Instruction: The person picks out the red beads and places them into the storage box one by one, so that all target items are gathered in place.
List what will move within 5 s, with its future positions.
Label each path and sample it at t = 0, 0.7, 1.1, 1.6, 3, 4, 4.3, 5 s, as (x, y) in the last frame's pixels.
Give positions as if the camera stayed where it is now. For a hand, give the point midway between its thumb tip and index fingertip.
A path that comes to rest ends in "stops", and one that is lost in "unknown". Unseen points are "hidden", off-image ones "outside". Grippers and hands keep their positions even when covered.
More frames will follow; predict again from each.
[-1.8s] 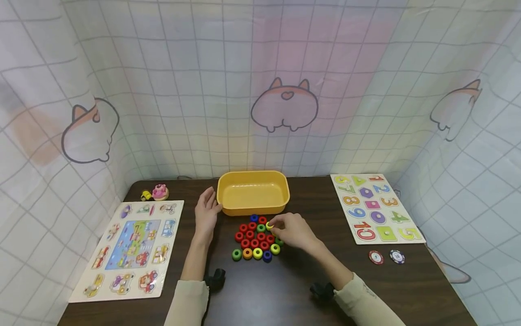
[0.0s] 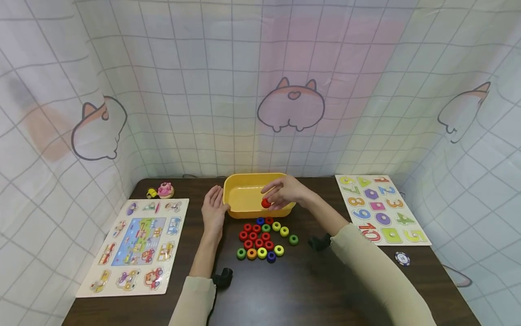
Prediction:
red bead: (266, 203) (245, 188) (238, 191) stops
red bead: (265, 236) (265, 236) (265, 236) (265, 236) (266, 238) (256, 205) (247, 192) (244, 193)
right hand: (265, 195) (244, 182) (238, 186) (237, 188) (263, 231) (254, 200) (246, 187) (245, 187)

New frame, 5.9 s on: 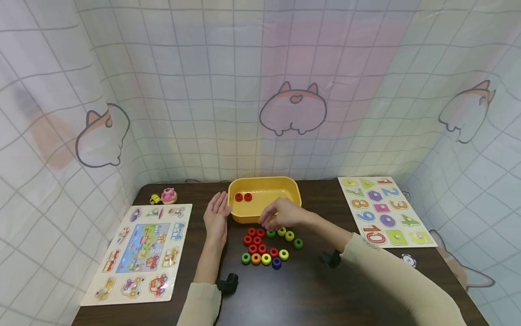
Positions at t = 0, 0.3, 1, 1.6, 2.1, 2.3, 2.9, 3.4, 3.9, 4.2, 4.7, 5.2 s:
red bead: (274, 252) (274, 252) (273, 253) (269, 227) (264, 196) (262, 193) (255, 196) stops
right hand: (263, 224) (270, 240) (269, 245) (266, 218) (262, 190) (261, 187) (256, 190) (255, 192) (255, 225) (259, 245) (261, 250) (264, 244)

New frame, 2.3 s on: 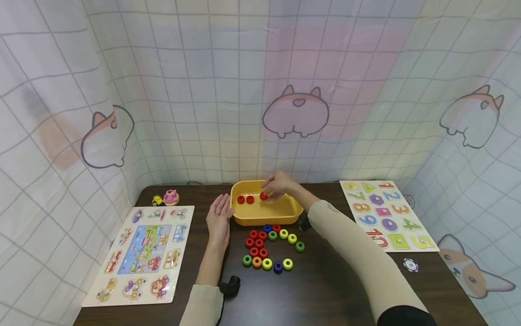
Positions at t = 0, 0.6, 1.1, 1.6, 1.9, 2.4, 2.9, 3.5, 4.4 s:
red bead: (263, 253) (263, 253) (263, 253) (263, 253) (263, 253) (267, 253) (270, 253) (266, 218) (265, 198)
right hand: (263, 189) (258, 193) (257, 194) (257, 228) (261, 247) (263, 252) (266, 246) (262, 211) (266, 193)

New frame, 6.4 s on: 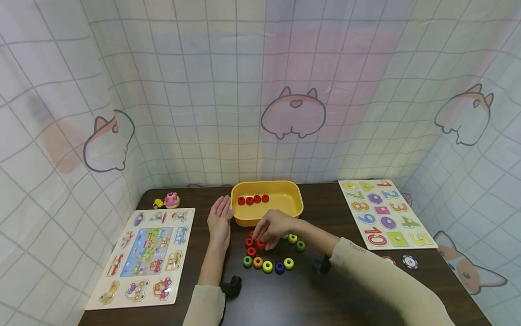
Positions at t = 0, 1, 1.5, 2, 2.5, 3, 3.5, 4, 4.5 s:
red bead: (261, 244) (272, 198) stops
red bead: (262, 235) (262, 235) (262, 235) (262, 235) (262, 235) (263, 236) (263, 245) (253, 213) (243, 204)
right hand: (258, 235) (270, 191) (272, 193) (266, 191) (258, 215) (261, 232) (260, 238) (251, 207) (242, 199)

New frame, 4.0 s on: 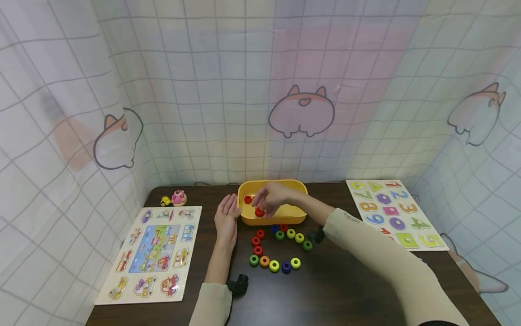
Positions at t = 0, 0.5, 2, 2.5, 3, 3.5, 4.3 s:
red bead: (260, 212) (249, 203) (247, 208) stops
red bead: (260, 234) (260, 234) (260, 234) (261, 240) (258, 219) (259, 207) (255, 208)
right hand: (257, 206) (249, 198) (256, 231) (258, 235) (256, 213) (256, 200) (254, 200)

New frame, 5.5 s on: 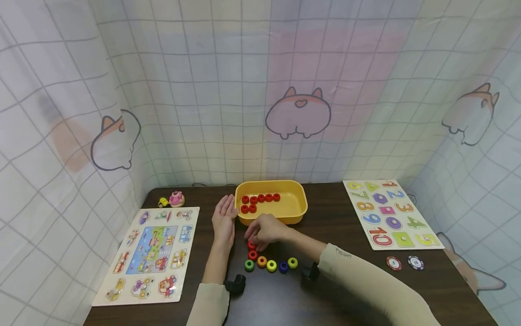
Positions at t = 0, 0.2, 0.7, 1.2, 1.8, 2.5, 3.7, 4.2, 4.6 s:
red bead: (252, 244) (253, 235) (262, 205) stops
red bead: (252, 255) (252, 255) (252, 255) (252, 255) (252, 255) (253, 255) (269, 205) stops
right hand: (249, 236) (250, 227) (260, 199) (260, 203) (252, 217) (250, 248) (267, 199) (269, 198) (277, 208)

